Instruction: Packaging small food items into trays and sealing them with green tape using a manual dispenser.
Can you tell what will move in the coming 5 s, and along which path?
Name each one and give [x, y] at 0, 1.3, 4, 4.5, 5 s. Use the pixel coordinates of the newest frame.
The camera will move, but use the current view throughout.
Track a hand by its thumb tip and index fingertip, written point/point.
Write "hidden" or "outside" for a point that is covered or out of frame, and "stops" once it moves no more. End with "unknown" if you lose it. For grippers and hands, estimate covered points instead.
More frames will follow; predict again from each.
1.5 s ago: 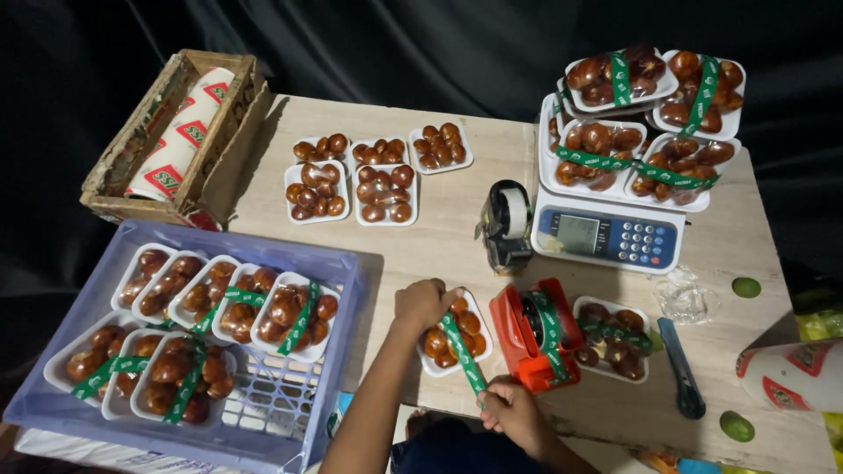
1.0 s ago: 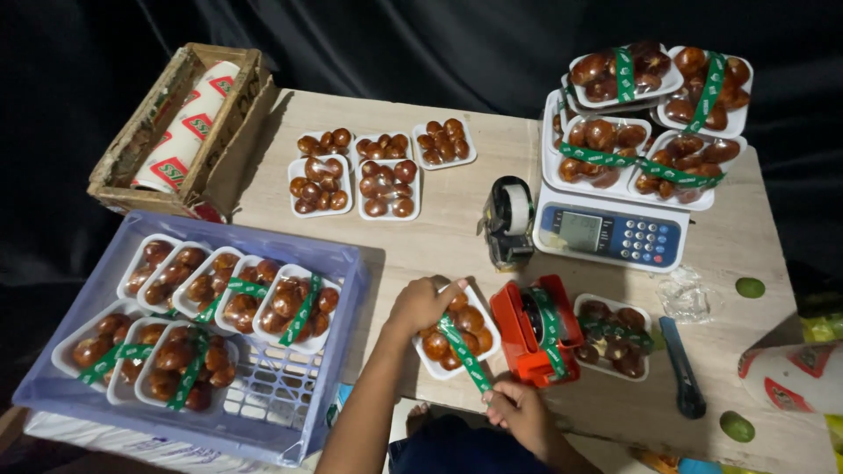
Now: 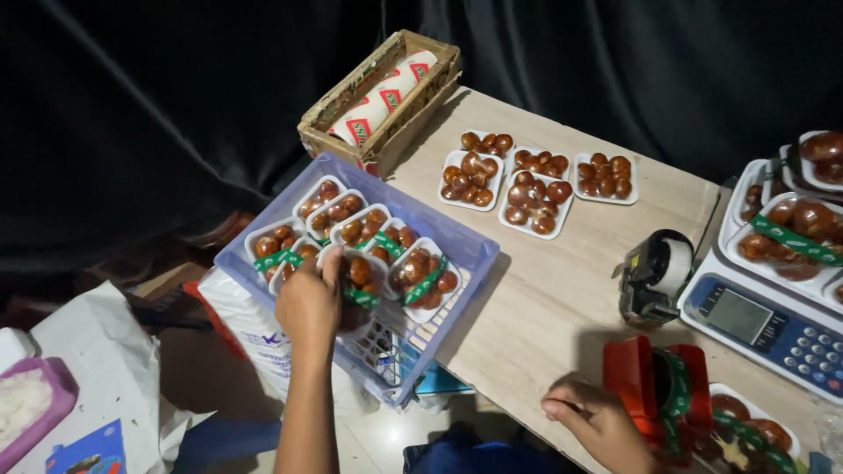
white tray of brown fruit: [353, 287] [361, 311] stops
strip of green tape: [360, 298] [364, 316] stops
left hand: [337, 248]/[327, 272] [509, 217]/[502, 222] [667, 452]/[682, 463] [658, 455]/outside [636, 468]/[625, 471]
right hand: [547, 402]/[552, 417] outside unknown

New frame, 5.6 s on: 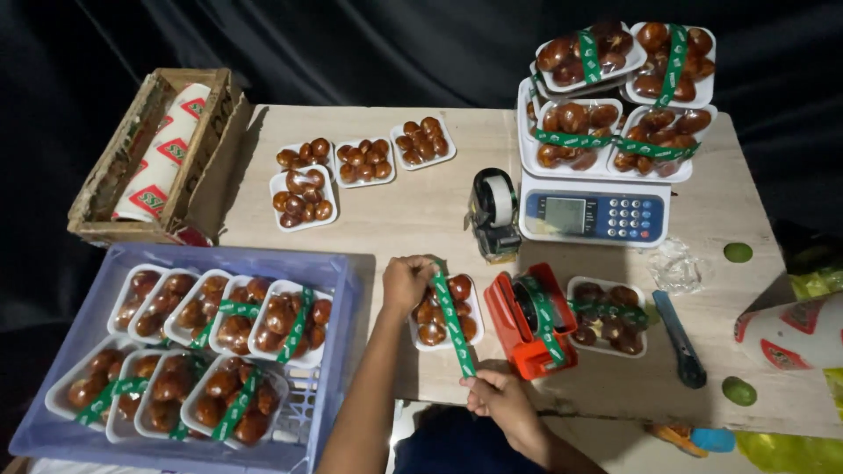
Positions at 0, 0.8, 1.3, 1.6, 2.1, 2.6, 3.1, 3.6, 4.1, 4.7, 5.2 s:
white tray of brown fruit: [445, 312] [447, 314] [437, 324] [432, 332] [439, 412] [252, 380] [279, 410] stops
white tray of brown fruit: [303, 198] [303, 198] [303, 198] [303, 198] [303, 198] [303, 198] [303, 198] [300, 203] [315, 180] [434, 346] [439, 345]
strip of green tape: [453, 324] [455, 332] [450, 345] [436, 338] [434, 422] [276, 377] [278, 405] stops
left hand: [436, 266]/[435, 271] [461, 273]/[441, 284] [465, 280]/[437, 293] [449, 273]/[411, 288] [437, 332]/[408, 366] [240, 335]/[239, 369] [258, 284]/[245, 303] [300, 201]/[282, 209] [317, 187]/[310, 176] [430, 347]/[425, 320] [539, 385]/[530, 362]
right hand: [473, 380]/[460, 382] [466, 379]/[457, 380] [469, 389]/[459, 392] [466, 373]/[458, 376] [463, 375]/[453, 373] [465, 368]/[469, 384] [473, 375]/[472, 387] [486, 377]/[485, 376] [488, 405]/[487, 396] [571, 401]/[574, 419] [547, 347]/[536, 356]

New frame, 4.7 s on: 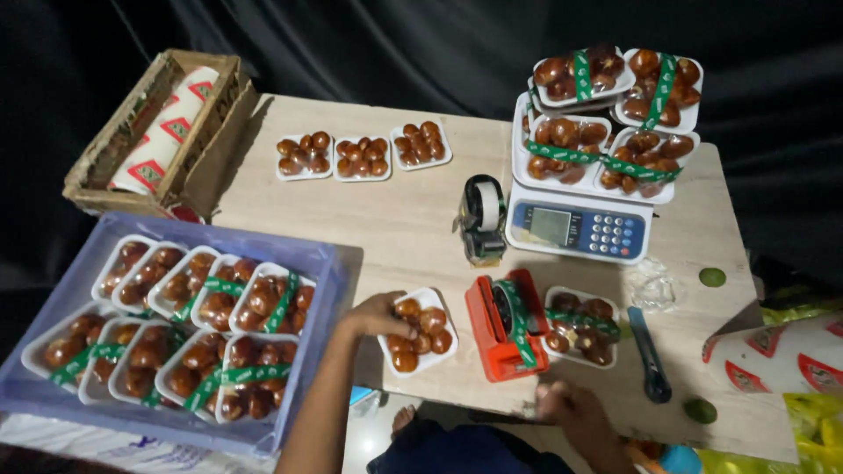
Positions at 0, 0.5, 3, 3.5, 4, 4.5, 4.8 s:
strip of green tape: hidden hidden [521, 456] [426, 331] [427, 339] [430, 354] [427, 335]
left hand: [412, 331]/[411, 307] [513, 375]/[507, 353] [501, 390]/[500, 402] [411, 275]/[415, 276] [416, 272]/[409, 280] [440, 286]/[420, 307] [434, 269]/[405, 293]
right hand: [543, 393]/[544, 411] [524, 340]/[513, 348] unknown

